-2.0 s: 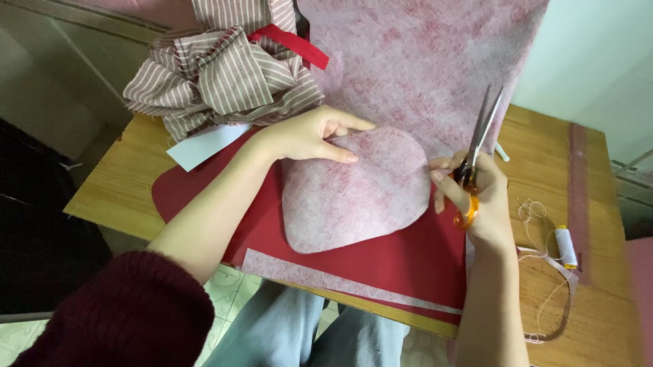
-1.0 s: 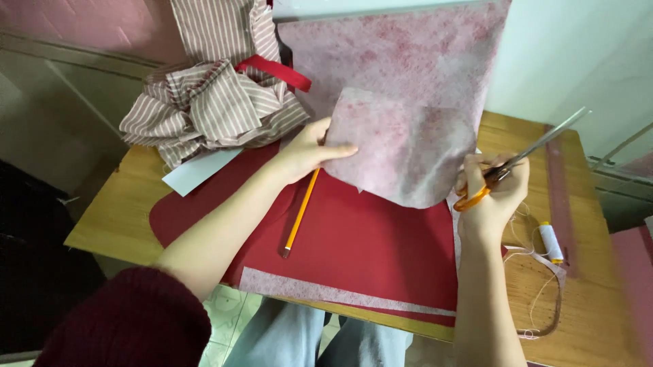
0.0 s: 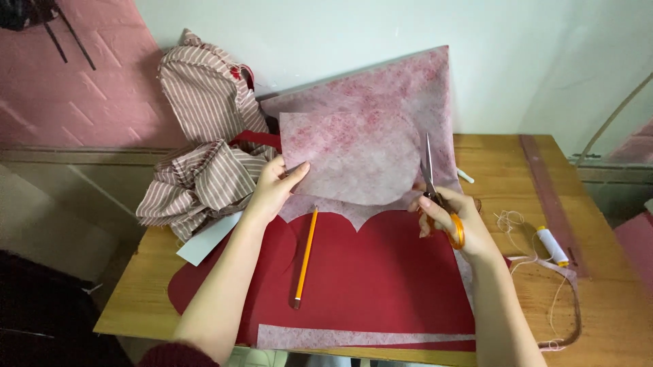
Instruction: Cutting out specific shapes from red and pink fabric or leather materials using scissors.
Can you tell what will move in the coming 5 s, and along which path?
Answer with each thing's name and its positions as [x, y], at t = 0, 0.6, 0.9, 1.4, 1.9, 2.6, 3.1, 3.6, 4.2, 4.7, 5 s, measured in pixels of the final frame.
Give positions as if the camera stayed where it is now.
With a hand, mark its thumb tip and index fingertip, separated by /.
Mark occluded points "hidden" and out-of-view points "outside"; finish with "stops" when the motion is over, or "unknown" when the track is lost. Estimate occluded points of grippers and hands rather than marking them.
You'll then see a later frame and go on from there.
rounded pink-backed fabric cutout: [350, 158] [357, 171] [357, 171] [356, 172] [354, 170] [351, 172] [348, 172] [346, 174] [348, 165] [353, 169] [349, 162]
left hand: [311, 164]/[310, 158] [316, 172]/[313, 164] [314, 172]/[311, 165] [315, 173]/[312, 166] [313, 173]/[310, 165] [314, 172]/[311, 164] [308, 171]/[306, 158] [303, 169]/[301, 154] [303, 175]/[290, 144] [310, 166]/[301, 153] [300, 157]/[295, 147]
right hand: [419, 200]/[412, 199] [415, 200]/[415, 208] [417, 201]/[414, 208] [420, 199]/[416, 203] [420, 202]/[419, 208] [419, 204]/[419, 211] [418, 209]/[416, 202] [416, 211]/[416, 198] [412, 209]/[412, 196] [413, 210]/[414, 198] [420, 207]/[416, 202]

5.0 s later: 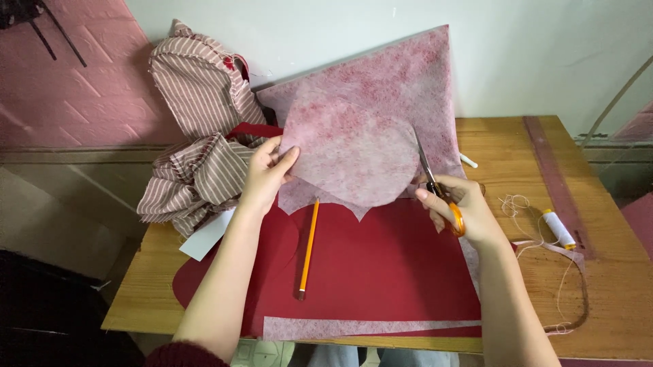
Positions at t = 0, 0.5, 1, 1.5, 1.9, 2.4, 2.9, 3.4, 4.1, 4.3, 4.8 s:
rounded pink-backed fabric cutout: [349, 151] [353, 155] [353, 155] [353, 155] [351, 154] [348, 154] [346, 154] [340, 156] [337, 160] [339, 163] [343, 167]
orange-handled scissors: [432, 183] [432, 183] [433, 182] [432, 183] [431, 183] [429, 184] [429, 187] [426, 192] stops
left hand: [298, 148]/[293, 137] [302, 148]/[298, 138] [303, 149]/[297, 138] [303, 149]/[299, 138] [299, 148]/[295, 137] [298, 148]/[294, 136] [294, 148]/[291, 136] [289, 145]/[285, 133] [280, 146]/[277, 134] [289, 148]/[286, 134] [290, 148]/[285, 131]
right hand: [423, 194]/[418, 189] [424, 191]/[420, 199] [423, 192]/[422, 201] [424, 191]/[422, 196] [422, 192]/[421, 196] [420, 195]/[420, 198] [417, 199]/[419, 197] [413, 207]/[413, 201] [424, 202]/[413, 211] [419, 202]/[411, 213] [418, 199]/[418, 214]

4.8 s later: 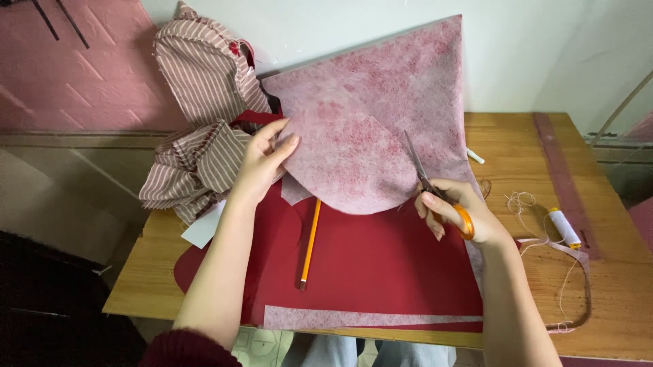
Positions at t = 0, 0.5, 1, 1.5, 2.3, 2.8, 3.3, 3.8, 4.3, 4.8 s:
rounded pink-backed fabric cutout: [348, 159] [345, 154] [350, 172] [356, 167] [351, 155] [344, 141] [339, 142] [345, 143] [343, 146] [348, 144]
orange-handled scissors: [428, 187] [420, 184] [408, 204] [411, 192] [410, 191] [410, 185] [411, 186] [415, 185] stops
left hand: [294, 137]/[290, 121] [283, 130]/[295, 127] [335, 169]/[305, 145] [342, 177]/[322, 136] [341, 167]/[326, 144] [334, 156]/[318, 134] [331, 156]/[314, 134] [340, 160]/[320, 136] [340, 159]/[316, 138] [345, 166]/[319, 139]
right hand: [423, 194]/[422, 208] [415, 179]/[410, 192] [395, 193]/[396, 203] [397, 194]/[399, 198] [395, 198]/[396, 199] [403, 189]/[397, 195] [403, 188]/[396, 196] [405, 187]/[400, 197] [405, 189]/[396, 196] [408, 183]/[402, 192]

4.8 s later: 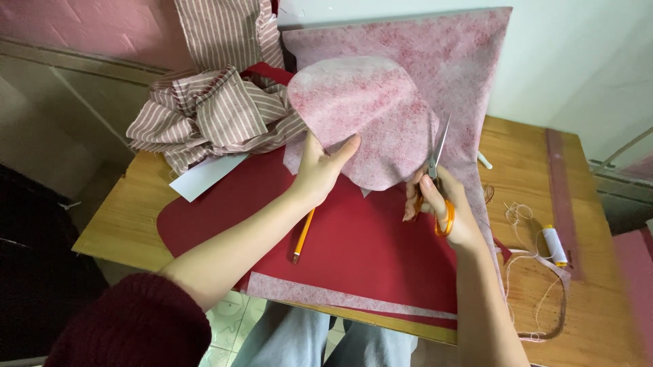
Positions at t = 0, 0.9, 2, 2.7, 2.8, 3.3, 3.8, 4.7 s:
left hand: [360, 143]/[337, 109] [353, 136]/[335, 103] [352, 126]/[332, 91] [347, 120]/[331, 96] [346, 121]/[330, 97] [349, 118]/[332, 93] stops
right hand: [423, 173]/[412, 182] [412, 182]/[409, 186] [413, 188]/[413, 192] [412, 199]/[411, 192] [413, 198]/[411, 192] [416, 201]/[411, 193] stops

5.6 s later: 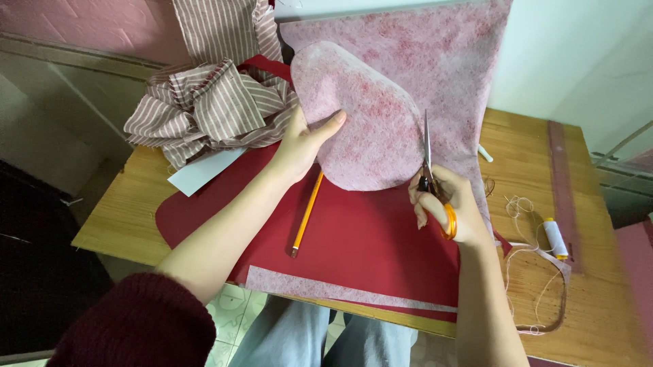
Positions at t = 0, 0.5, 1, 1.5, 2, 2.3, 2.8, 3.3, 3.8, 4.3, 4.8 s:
rounded pink-backed fabric cutout: [359, 117] [361, 132] [359, 146] [362, 130] [361, 129] stops
left hand: [346, 117]/[330, 88] [357, 121]/[338, 100] [353, 140]/[332, 104] [353, 135]/[329, 86] [351, 133]/[327, 83] [348, 133]/[324, 83] [348, 133]/[323, 82] [348, 132]/[322, 83] [349, 129]/[322, 88] [356, 122]/[335, 93] [358, 126]/[338, 95]
right hand: [418, 195]/[411, 191] [416, 192]/[409, 189] [414, 198]/[404, 199] [411, 198]/[408, 202] [413, 201]/[410, 202] [415, 203]/[410, 201] [417, 200]/[414, 204] [418, 200]/[409, 202] [413, 200]/[407, 198] stops

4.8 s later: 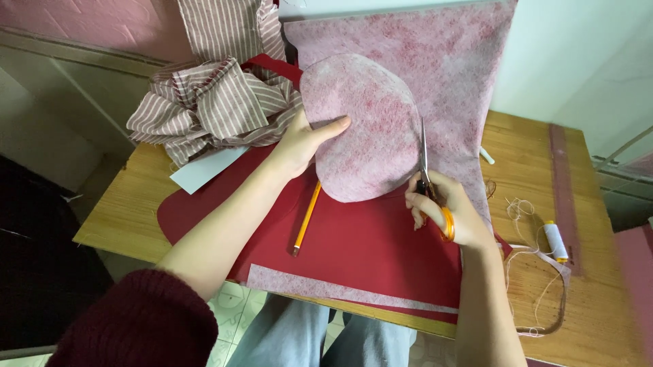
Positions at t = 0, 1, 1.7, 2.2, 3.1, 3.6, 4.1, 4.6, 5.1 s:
rounded pink-backed fabric cutout: [360, 127] [363, 133] [362, 132] [362, 132] [370, 140] [371, 145] [372, 143] [373, 132] [369, 147]
left hand: [361, 126]/[342, 95] [360, 131]/[339, 98] [362, 130]/[340, 96] [360, 131]/[339, 95] [365, 143]/[347, 106] [363, 145]/[352, 110] [363, 145]/[353, 109] [364, 135]/[351, 109] [360, 136]/[346, 105]

